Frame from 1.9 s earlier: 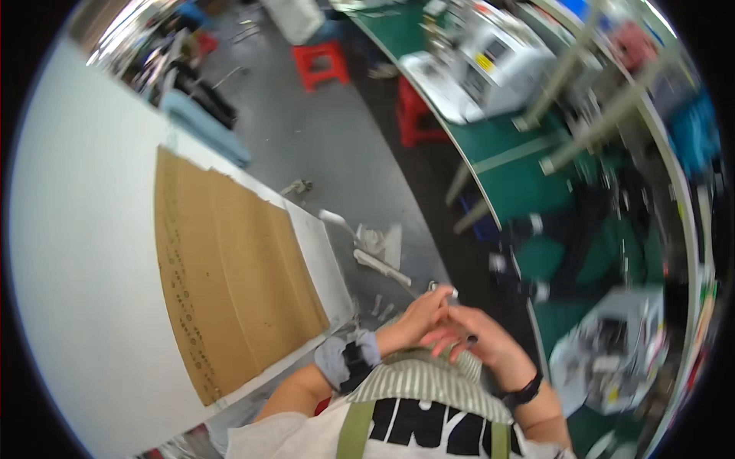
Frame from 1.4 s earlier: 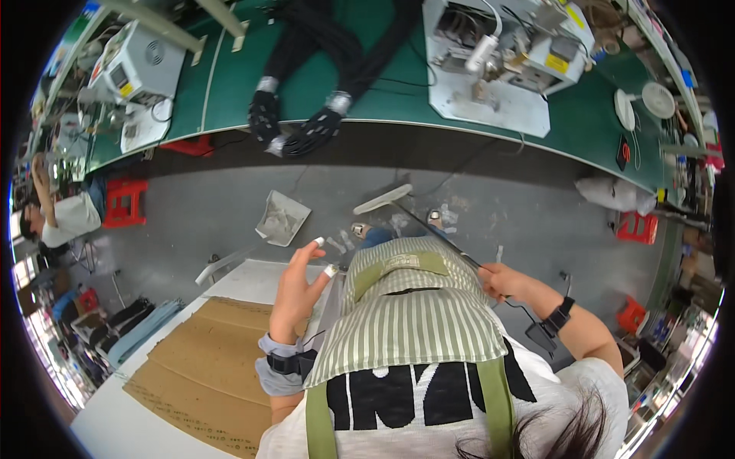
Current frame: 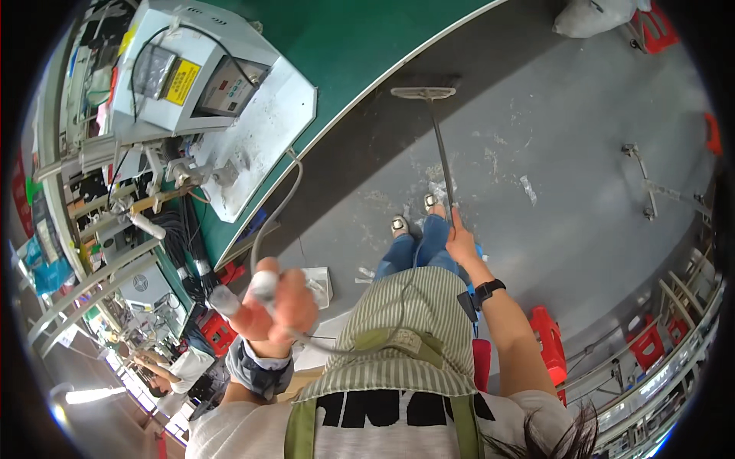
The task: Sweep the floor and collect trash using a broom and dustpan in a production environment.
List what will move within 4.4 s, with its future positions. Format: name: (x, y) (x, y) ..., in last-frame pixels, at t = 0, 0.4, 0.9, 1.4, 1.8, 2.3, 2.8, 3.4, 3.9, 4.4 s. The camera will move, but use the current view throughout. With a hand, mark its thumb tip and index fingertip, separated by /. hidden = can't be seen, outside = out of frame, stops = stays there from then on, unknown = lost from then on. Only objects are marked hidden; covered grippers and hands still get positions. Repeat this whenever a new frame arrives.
broom with metal handle: (441, 149) (436, 179) (414, 179) (403, 224) (413, 204) (482, 185) (515, 192) (522, 181) (556, 145) (537, 201)
grey cable: (262, 270) (187, 299) (165, 212) (159, 284) (144, 290) (211, 197) (322, 126) (397, 74) (442, 90) (432, 64)
left hand: (215, 311)/(270, 285) (136, 288)/(144, 180) (86, 271)/(78, 168) (124, 297)/(131, 220) (111, 295)/(102, 233) (158, 221)/(168, 157) (198, 147)/(220, 113) (288, 73)/(308, 71) (359, 89)/(363, 88) (370, 84)/(377, 88)
right hand: (453, 234)/(459, 210) (456, 262)/(460, 237) (448, 249)/(445, 226) (464, 288)/(455, 270) (474, 254)/(464, 236) (506, 264)/(507, 248) (532, 277)/(533, 263) (512, 254)/(519, 239) (552, 227)/(556, 214) (521, 287)/(529, 275)

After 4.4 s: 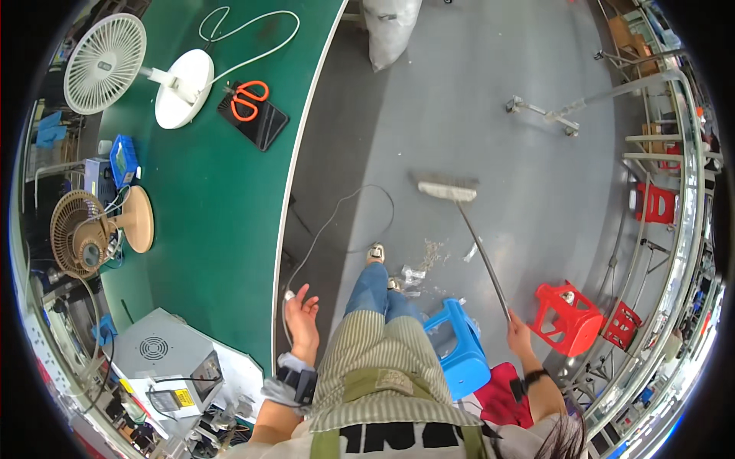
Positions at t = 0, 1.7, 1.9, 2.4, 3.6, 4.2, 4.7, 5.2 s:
broom with metal handle: (480, 246) (472, 297) (473, 303) (502, 252) (387, 363) (379, 322) (383, 309) (356, 369)
blue plastic stool: (457, 350) (457, 350) (457, 350) (457, 350) (527, 324) (564, 287) (544, 333) (544, 333)
grey cable: (318, 233) hidden hidden hidden (420, 276) (420, 276) (420, 276) hidden
left hand: (289, 294)/(297, 287) (436, 130)/(441, 131) (488, 109)/(491, 111) (564, 263)/(563, 266) (567, 260)/(559, 260) (587, 219)/(577, 216) (566, 208)/(558, 192) (417, 440)/(416, 449)
right hand: (510, 321)/(511, 307) (446, 364)/(443, 371) (437, 368)/(431, 375) (449, 269)/(442, 272) (375, 344)/(371, 344) (347, 292)/(343, 300) (382, 265)/(374, 272) (361, 337)/(356, 336)

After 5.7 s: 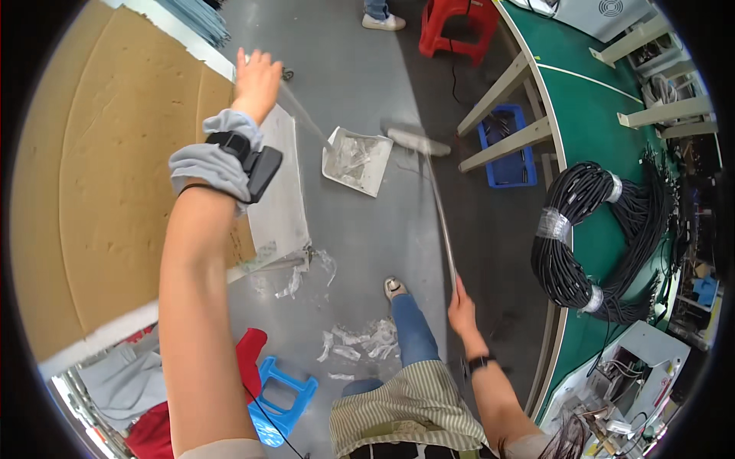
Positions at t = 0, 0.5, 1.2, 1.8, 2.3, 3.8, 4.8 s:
broom with metal handle: (441, 212) (432, 218) (446, 297) (450, 285) (434, 325) (357, 331) (400, 377)
white long-handled dustpan: (354, 158) (350, 218) (344, 289) (346, 190) (358, 196) stops
left hand: (266, 79)/(274, 67) (280, 323)/(273, 302) (280, 420)/(270, 402) (283, 258)/(279, 238) (312, 321)/(292, 296) outside outside
right hand: (456, 295)/(458, 278) (469, 304)/(467, 284) (491, 370)/(490, 354) (481, 361)/(481, 346) (447, 392)/(450, 378) (416, 360)/(405, 351) (470, 406)/(461, 395)

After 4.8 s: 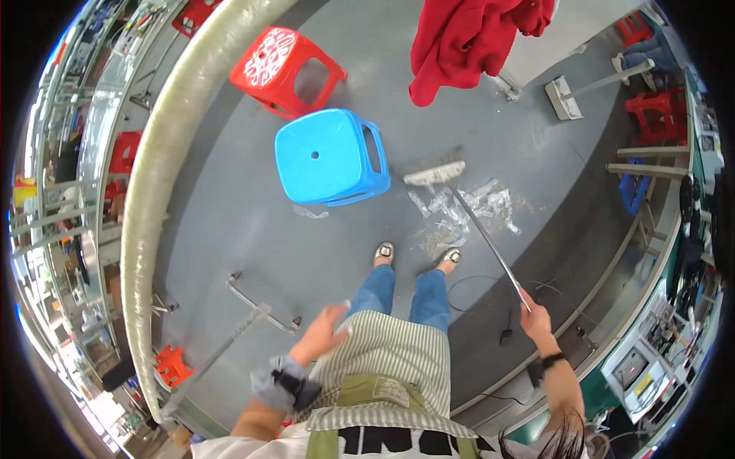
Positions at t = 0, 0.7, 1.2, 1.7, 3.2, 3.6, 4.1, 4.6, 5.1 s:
broom with metal handle: (481, 232) (497, 194) (603, 220) (517, 274) (506, 236) (445, 277) (492, 240) (484, 230) (484, 230)
blue plastic stool: (331, 157) (318, 149) (365, 165) (540, 130) (579, 234) stops
bunch of clear plastic scraps: (469, 209) (469, 209) (469, 209) (469, 209) (469, 209) (469, 209) (469, 209) (434, 212) (432, 200)
left hand: (347, 327)/(344, 305) (258, 155)/(271, 152) (283, 158)/(300, 152) (503, 94)/(509, 98) (325, 266)/(326, 260) (346, 200)/(348, 181) (392, 193)/(387, 165) (402, 198)/(402, 170) (408, 204)/(407, 182)
right hand: (525, 309)/(524, 291) (485, 291)/(494, 274) (564, 274)/(572, 267) (418, 355)/(431, 343) (454, 311)/(464, 299) (395, 374)/(402, 364) (441, 313)/(453, 308) (442, 244)/(453, 245) (403, 215)/(408, 208)

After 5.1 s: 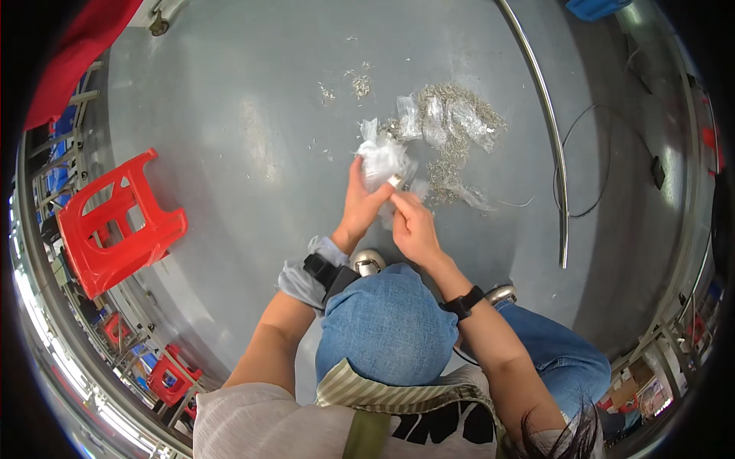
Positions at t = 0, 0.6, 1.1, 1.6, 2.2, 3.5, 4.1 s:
bunch of clear plastic scraps: (385, 157) (434, 114) (307, 177) (419, 122) (270, 261) (255, 295) (272, 238)
small wad of clear plastic: hidden hidden (430, 129) (477, 173) (504, 176) (554, 144) (544, 150)
left hand: (392, 184)/(363, 158) (420, 118)/(423, 95) (326, 190)/(327, 171) (423, 137)/(409, 123) (289, 276)/(286, 258) (267, 301)/(264, 287) (284, 247)/(283, 232)
right hand: (403, 205)/(397, 190) (461, 137)/(479, 130) (445, 166)/(448, 159) (469, 202)/(472, 199) (502, 202)/(506, 190) (544, 153)/(534, 145) (534, 166)/(527, 157)

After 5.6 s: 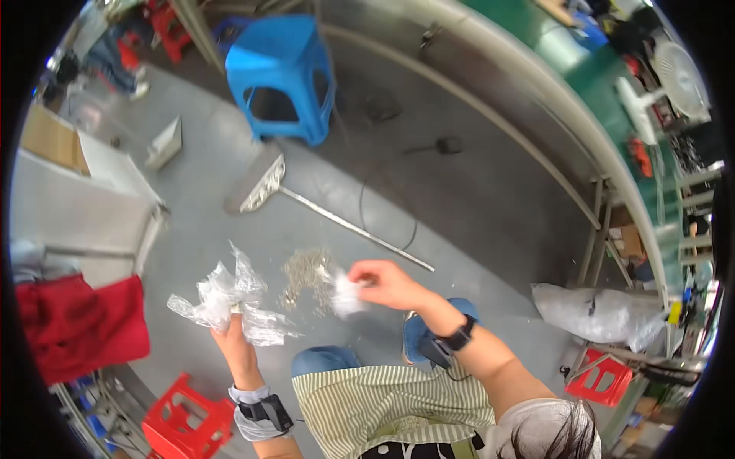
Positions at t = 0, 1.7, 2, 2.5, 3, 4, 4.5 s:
broom with metal handle: (335, 218) (335, 218) (335, 218) (335, 218) (335, 218) (354, 212) (414, 278)
bunch of clear plastic scraps: (230, 301) (596, 332) (571, 330) hidden hidden hidden hidden
small wad of clear plastic: (345, 291) (585, 350) hidden hidden hidden hidden hidden
left hand: (238, 309)/(227, 292) (615, 335)/(604, 326) (605, 338)/(588, 327) (600, 349)/(585, 340) (399, 426)/(389, 407) outside (360, 378)/(355, 369)
right hand: (358, 296)/(351, 284) (591, 337)/(590, 326) (559, 316)/(557, 311) (600, 351)/(600, 342) (539, 380)/(533, 366) (439, 266)/(442, 260) (523, 316)/(529, 312)

